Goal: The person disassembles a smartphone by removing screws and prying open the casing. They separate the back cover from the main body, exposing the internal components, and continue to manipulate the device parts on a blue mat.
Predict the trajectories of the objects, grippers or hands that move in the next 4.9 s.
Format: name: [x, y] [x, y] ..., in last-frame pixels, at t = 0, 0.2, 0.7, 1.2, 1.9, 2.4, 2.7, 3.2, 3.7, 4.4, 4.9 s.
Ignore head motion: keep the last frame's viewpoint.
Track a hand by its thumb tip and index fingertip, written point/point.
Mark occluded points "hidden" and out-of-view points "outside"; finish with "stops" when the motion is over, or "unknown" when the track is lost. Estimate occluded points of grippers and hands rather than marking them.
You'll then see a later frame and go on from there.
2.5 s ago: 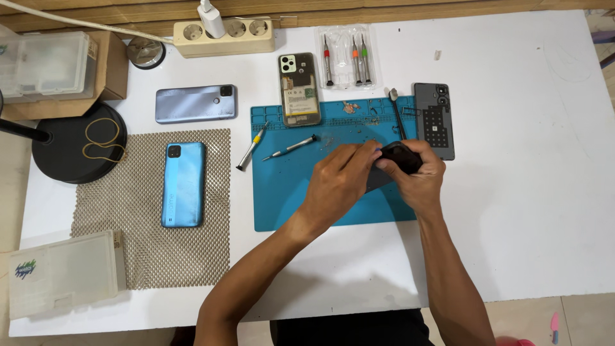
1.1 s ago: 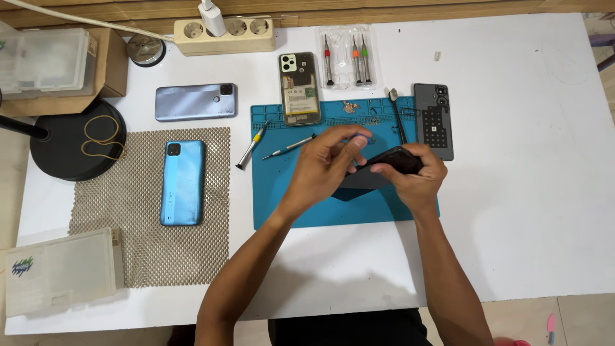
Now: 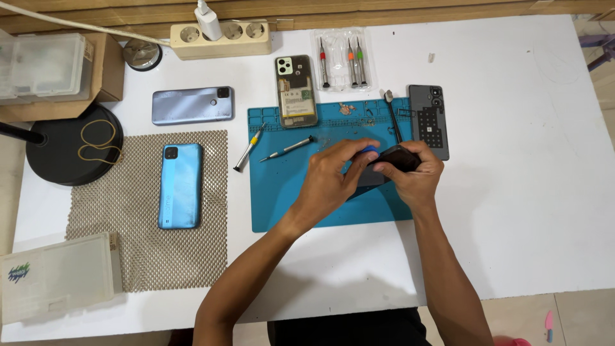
black smartphone body: [384, 166] [385, 166] [392, 164] [390, 165] [390, 163] [391, 165] [375, 169] [373, 172] [368, 170] [371, 171] [375, 174]
blue plastic pry pick: [369, 150] [371, 149] [377, 153] [376, 152] [374, 155] [375, 158] [359, 163] [337, 171] hidden hidden [321, 175]
left hand: [374, 158]/[377, 143] [375, 158]/[376, 143] [378, 160]/[379, 147] [376, 159]/[378, 148] [371, 162]/[372, 149] [372, 161]/[373, 151] [342, 171]/[341, 162] [338, 175]/[337, 167] [332, 175]/[331, 166] [321, 178]/[322, 170] [321, 177]/[322, 171]
right hand: [376, 163]/[394, 153] [376, 162]/[394, 152] [377, 158]/[396, 155] [374, 158]/[394, 155] [372, 161]/[391, 152] [374, 161]/[393, 153] [377, 155]/[397, 147] [378, 156]/[394, 148] [371, 167]/[385, 145] [386, 166]/[398, 149] [393, 169]/[407, 155]

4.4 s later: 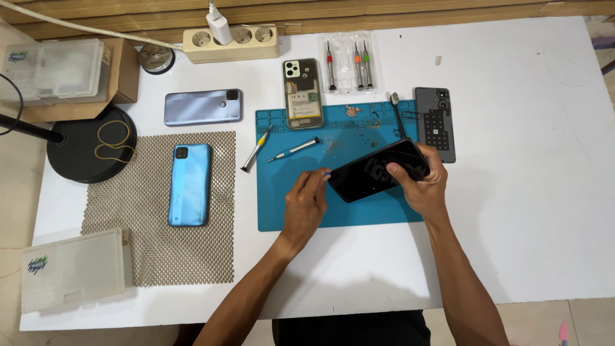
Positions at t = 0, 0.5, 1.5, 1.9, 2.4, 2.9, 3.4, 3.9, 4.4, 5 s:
black smartphone body: [377, 171] [381, 174] [375, 182] [369, 180] [351, 169] [354, 162] [364, 162] [365, 163] [374, 163] [394, 158]
blue plastic pry pick: hidden [327, 174] [321, 176] [321, 174] [325, 167] [331, 161] [336, 155] [335, 156] [341, 153] [360, 142]
left hand: [327, 178]/[328, 170] [328, 177]/[329, 171] [326, 177]/[326, 169] [326, 177]/[326, 168] [329, 167]/[329, 158] [329, 161]/[333, 149] [333, 157]/[339, 147] [335, 158]/[340, 150] [346, 155]/[348, 148] [365, 144]/[365, 134]
right hand: [392, 166]/[404, 150] [399, 170]/[413, 156] [383, 197]/[383, 182] [382, 197]/[377, 180] [353, 183]/[362, 171] [357, 174]/[369, 165] [364, 171]/[377, 163] [366, 172]/[381, 164] [373, 171]/[390, 164] [384, 162]/[402, 152]

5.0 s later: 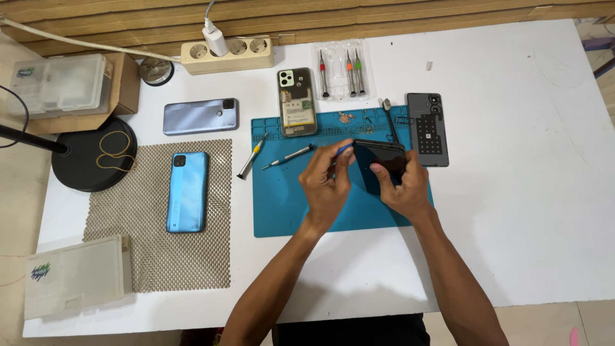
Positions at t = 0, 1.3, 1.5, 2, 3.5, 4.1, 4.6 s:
black smartphone body: [380, 163] [358, 158] [357, 157] [355, 164] [329, 162] [332, 164] [336, 166]
dark phone housing frame: hidden hidden hidden hidden [341, 166] [352, 167] [358, 166]
blue plastic pry pick: [344, 149] [322, 155] [319, 163] [295, 148] [303, 164] stops
left hand: [349, 151]/[349, 141] [329, 157]/[330, 147] [328, 162]/[327, 155] [301, 154]/[304, 145] [344, 184]/[322, 145] [347, 187]/[328, 148] [348, 188]/[331, 149]
right hand: [372, 167]/[389, 157] [348, 164]/[357, 153] [341, 171]/[345, 155] [362, 175]/[367, 162] [359, 192]/[347, 180] [370, 185]/[364, 191] [378, 187]/[366, 177]

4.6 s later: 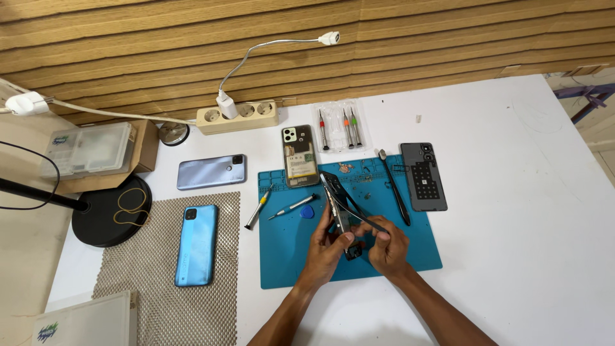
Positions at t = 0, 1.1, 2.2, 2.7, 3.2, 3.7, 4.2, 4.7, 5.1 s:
black smartphone body: [338, 213] [326, 201] [334, 200] [332, 203] [330, 204] [345, 210] [345, 207] [349, 209] [351, 210]
dark phone housing frame: [358, 213] [339, 204] [354, 218] [363, 221] [367, 222] [344, 228] [353, 232] stops
left hand: [350, 235]/[332, 198] [336, 221]/[325, 192] [322, 229]/[333, 190] [317, 227]/[330, 193] [314, 227]/[328, 195] [326, 238]/[345, 199] [326, 237]/[345, 199] [325, 240]/[348, 203] [327, 240]/[349, 204]
right hand: [378, 234]/[366, 224] [343, 239]/[350, 235] [351, 222]/[359, 169] [358, 224]/[361, 174] [360, 222]/[362, 175] [354, 203]/[363, 181] [369, 203]/[357, 184] [370, 198]/[359, 187] [377, 199]/[358, 188]

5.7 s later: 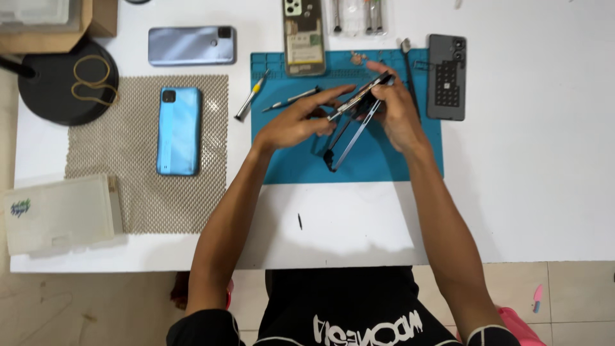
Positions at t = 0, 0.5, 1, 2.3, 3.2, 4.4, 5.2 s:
black smartphone body: [357, 98] [315, 91] [310, 94] [312, 98] [331, 98] [328, 104] [318, 110]
dark phone housing frame: [357, 127] [325, 93] [319, 96] [321, 100] [338, 109] [373, 116] [322, 110]
small thin black strip: [300, 221] [300, 221] [303, 221] [385, 79] hidden hidden hidden
left hand: [328, 128]/[349, 87] [304, 113]/[319, 75] [299, 117]/[313, 79] [298, 120]/[316, 80] [329, 124]/[329, 79] [319, 124]/[332, 92] [304, 109]/[328, 103]
right hand: [376, 88]/[368, 65] [350, 112]/[365, 85] [308, 222]/[300, 219] [388, 83]/[385, 86] [332, 95]/[342, 48] [358, 87]/[350, 67] [343, 101]/[358, 73]

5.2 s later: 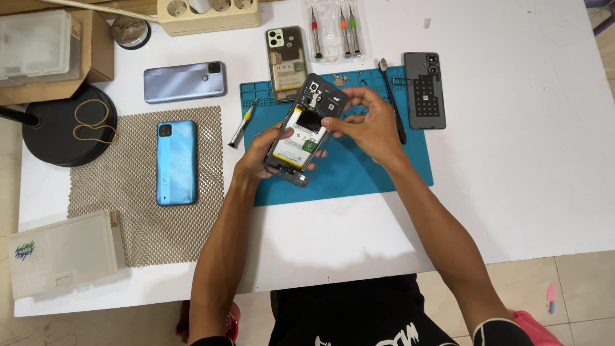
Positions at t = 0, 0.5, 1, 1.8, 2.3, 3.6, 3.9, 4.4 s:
black smartphone body: [303, 131] [311, 128] [312, 155] [305, 157] [301, 158] [299, 155] stops
dark phone housing frame: [307, 131] [314, 128] [315, 155] [307, 157] [304, 157] [299, 155] stops
silver and blue screwdriver: [281, 125] [281, 125] [281, 125] [281, 125] [281, 125] [332, 134] [335, 134] [345, 143]
silver and yellow screwdriver: [244, 123] [244, 123] [244, 123] [241, 117] [249, 111] [245, 102] stops
left hand: [288, 131]/[313, 123] [281, 123]/[306, 121] [293, 144]/[291, 134] [245, 126]/[239, 120] [251, 115]/[246, 112] [338, 149]/[332, 113] [338, 150]/[337, 117] [347, 159]/[351, 139]
right hand: [326, 121]/[339, 93] [332, 126]/[352, 109] [340, 165]/[353, 158] [336, 165]/[348, 151] [333, 164]/[346, 149] [338, 174]/[343, 146] [339, 174]/[344, 145] [339, 178]/[343, 138]

